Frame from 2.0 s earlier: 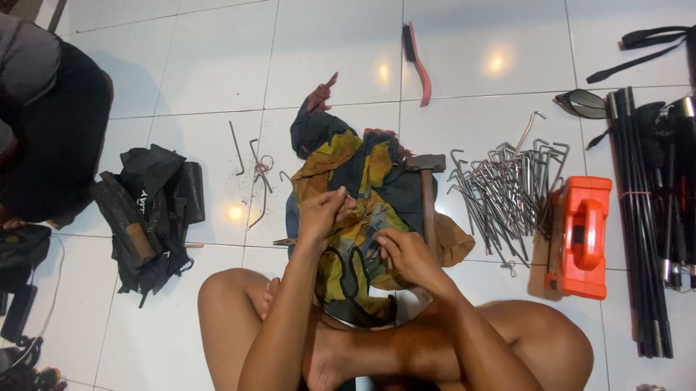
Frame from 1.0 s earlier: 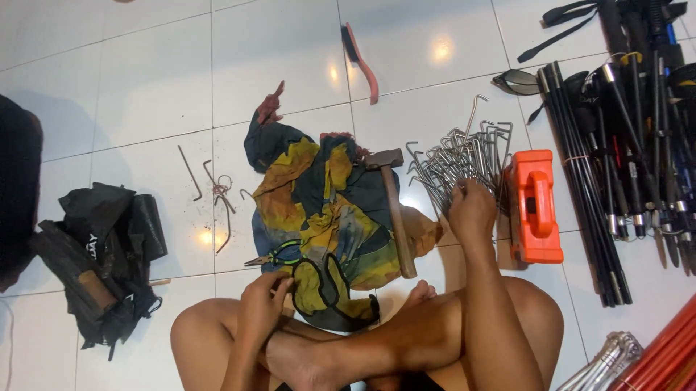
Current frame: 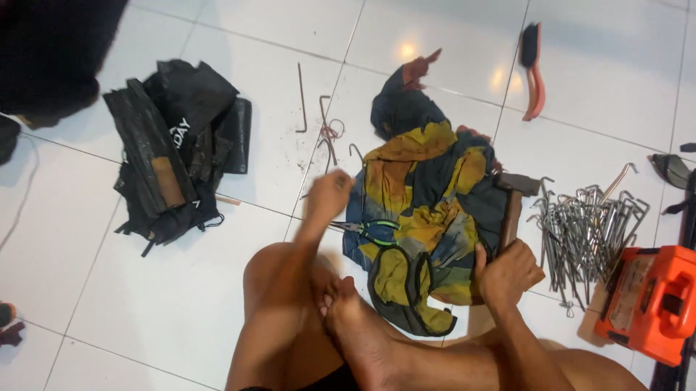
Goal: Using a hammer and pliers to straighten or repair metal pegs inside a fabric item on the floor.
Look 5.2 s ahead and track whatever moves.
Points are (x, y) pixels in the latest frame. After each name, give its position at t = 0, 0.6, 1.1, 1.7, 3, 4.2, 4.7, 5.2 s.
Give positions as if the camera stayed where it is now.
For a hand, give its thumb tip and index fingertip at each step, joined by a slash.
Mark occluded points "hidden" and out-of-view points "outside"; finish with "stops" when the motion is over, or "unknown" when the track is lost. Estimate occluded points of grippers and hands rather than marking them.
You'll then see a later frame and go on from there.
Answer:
wooden-handled hammer: (511, 217) (490, 194) (497, 214) (494, 198) (455, 221) (466, 214) (464, 217) (489, 208)
silver hooked metal peg: (362, 174) (362, 174) (337, 183) (424, 201) (430, 206) (437, 207) stops
left hand: (350, 183)/(350, 184) (332, 147)/(334, 144) (329, 169)/(327, 164) (417, 188)/(413, 185) (411, 197)/(412, 197) (415, 199)/(417, 200) (414, 200)/(418, 200) (422, 197)/(419, 200)
right hand: (478, 246)/(514, 242) (472, 229)/(503, 223) (479, 249)/(507, 246) (486, 242)/(510, 238) (462, 263)/(473, 259) (471, 257)/(481, 258) (468, 258)/(478, 265) (490, 247)/(480, 259)

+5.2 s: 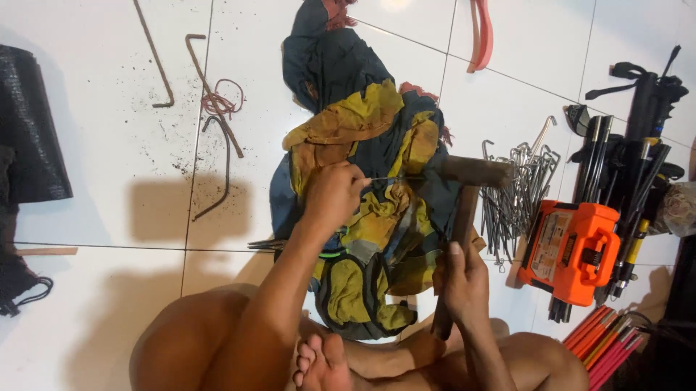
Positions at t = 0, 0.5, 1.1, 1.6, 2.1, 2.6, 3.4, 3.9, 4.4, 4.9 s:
wooden-handled hammer: (464, 213) (455, 219) (436, 218) (456, 215) (450, 220) (455, 225) (431, 226) (443, 222) (435, 219) (420, 231)
silver hooked metal peg: (381, 179) (382, 182) (375, 183) (387, 182) (384, 191) (391, 189) (388, 189) (386, 195) (380, 200) (375, 204)
left hand: (365, 183)/(360, 184) (362, 186)/(360, 187) (353, 185)/(355, 190) (371, 182)/(365, 189) (370, 212)/(360, 200) (360, 197)/(362, 196) (363, 198)/(365, 192) (369, 205)/(367, 202) (365, 208)/(359, 213) (358, 204)/(359, 208)
right hand: (454, 245)/(441, 257) (441, 256)/(437, 262) (427, 250)/(433, 250) (439, 240)/(449, 252) (441, 252)/(442, 259) (445, 258)/(451, 260) (423, 261)/(433, 259) (432, 255)/(443, 258) (429, 251)/(440, 257) (420, 267)/(426, 266)

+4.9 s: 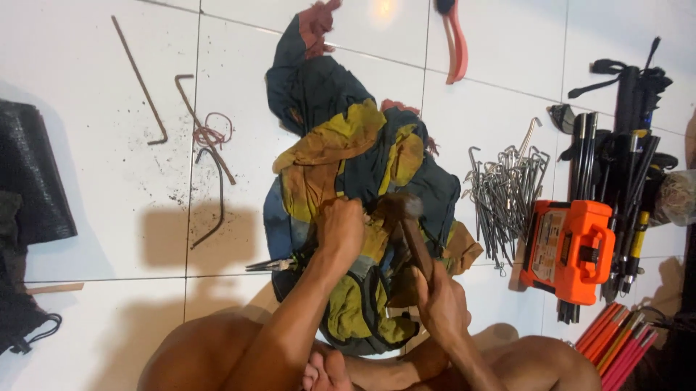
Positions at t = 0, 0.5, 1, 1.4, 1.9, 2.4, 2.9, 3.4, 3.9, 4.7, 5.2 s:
wooden-handled hammer: (413, 239) (431, 233) stops
green and black needle-nose pliers: (283, 264) (283, 264) (283, 264) (283, 264) (282, 287) (278, 292) (369, 321) (393, 358) (388, 316) (400, 333) (392, 319)
silver hooked metal peg: (369, 216) (369, 203) (379, 201) (404, 221) (317, 165) (298, 183) (349, 216) (358, 240) (365, 254) stops
left hand: (352, 217)/(353, 221) (353, 201)/(345, 208) (374, 189)/(374, 196) (403, 203)/(403, 213) (303, 176)/(320, 187) (298, 187)/(321, 202) (341, 220)/(348, 247) (357, 244)/(349, 266) (366, 249)/(359, 262) (371, 267)/(351, 279) (366, 263)/(337, 281)
right hand: (417, 274)/(423, 273) (430, 251)/(418, 261) (429, 254)/(440, 259) (393, 260)/(376, 262) (329, 264)/(336, 252) (309, 277)/(317, 273) (406, 298)/(405, 324) (406, 302)/(387, 322) (404, 292)/(378, 293) (428, 302)/(368, 307) (404, 299)/(361, 333)

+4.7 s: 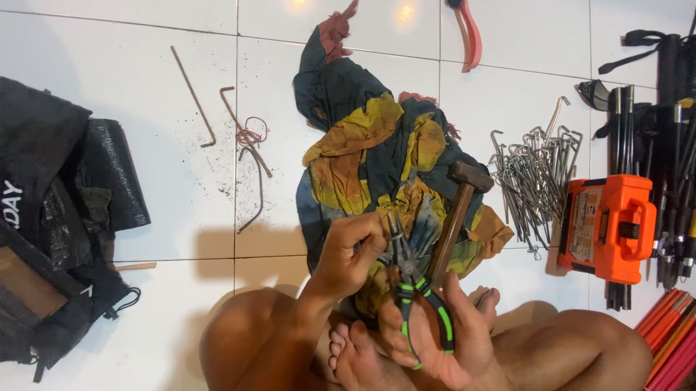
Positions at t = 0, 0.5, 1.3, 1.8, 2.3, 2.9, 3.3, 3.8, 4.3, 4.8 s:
wooden-handled hammer: (457, 216) (457, 216) (457, 216) (457, 216) (457, 216) (457, 216) (457, 216) (480, 214) (440, 220) (441, 217)
green and black needle-nose pliers: (409, 280) (407, 276) (418, 257) (401, 257) (375, 253) (369, 246) stops
silver hooked metal peg: (389, 226) (389, 229) (397, 229) (360, 186) (364, 200) (388, 211) (399, 192) (393, 194) (382, 204) (385, 205)
left hand: (392, 238)/(376, 251) (387, 235)/(365, 257) (395, 231)/(371, 250) (346, 192)/(361, 212) (376, 206)/(384, 208) (367, 198)/(374, 198) (378, 197)/(380, 199) (374, 201)/(372, 206) (373, 209)/(371, 209) (384, 201)/(375, 210)
right hand: (452, 271)/(395, 278) (430, 271)/(391, 303) (430, 268)/(406, 292) (397, 274)/(379, 275) (394, 261)/(385, 252) (423, 233)/(419, 228) (453, 230)/(467, 229) (456, 237)/(464, 233) (449, 245)/(452, 246) (445, 236)/(446, 236)

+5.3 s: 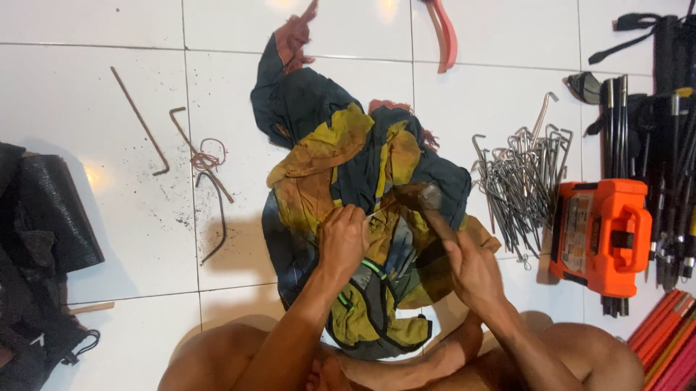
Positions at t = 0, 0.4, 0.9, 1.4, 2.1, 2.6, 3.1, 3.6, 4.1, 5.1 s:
wooden-handled hammer: (439, 226) (427, 235) (428, 234) (465, 241) (449, 250) (448, 244) (451, 245) (439, 250) (434, 253) (434, 253)
silver hooked metal peg: (373, 215) (376, 217) (375, 217) (376, 199) (365, 191) (372, 199) (351, 200) hidden hidden hidden
dark bent metal peg: (222, 217) (222, 217) (222, 217) (222, 217) (222, 217) (222, 217) (222, 217) (222, 217) (222, 217) (334, 250)
left hand: (372, 208)/(362, 211) (377, 212)/(367, 220) (367, 223)/(364, 223) (367, 199)/(370, 209) (342, 178)/(353, 181) (356, 186)/(367, 194) (346, 180)/(357, 189) (347, 235)/(353, 243) (346, 244)/(344, 247) (324, 222)/(329, 225)
right hand: (443, 239)/(451, 249) (435, 253)/(442, 254) (437, 250)/(446, 260) (483, 237)/(458, 255) (468, 242)/(437, 261) (467, 237)/(435, 256) (473, 239)/(439, 256) (425, 285)/(443, 273) (460, 273)/(457, 267) (473, 259)/(472, 257)

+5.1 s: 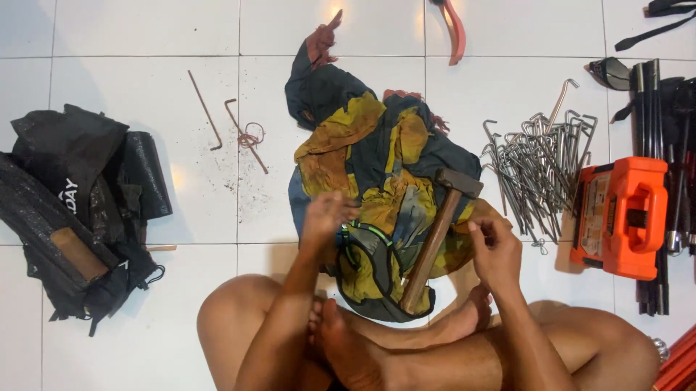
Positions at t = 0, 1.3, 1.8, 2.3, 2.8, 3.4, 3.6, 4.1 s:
wooden-handled hammer: (440, 228) (454, 219) (456, 216) (455, 213) (422, 192) (447, 179) (436, 182) (438, 184)
dark bent metal peg: (343, 209) (339, 191) (348, 186) (362, 166) (367, 169) (373, 171) stops
left hand: (338, 190)/(344, 195) (345, 185)/(336, 182) (342, 180)/(344, 175) (350, 178)/(347, 175) (355, 177)/(350, 177) (356, 184)/(358, 180) stops
right hand: (472, 225)/(473, 224) (443, 223)/(460, 222) (445, 226)/(448, 210) (448, 221)/(451, 209) (424, 219)/(436, 202) (439, 208)/(454, 196) (427, 213)/(441, 204) (432, 215)/(445, 208)

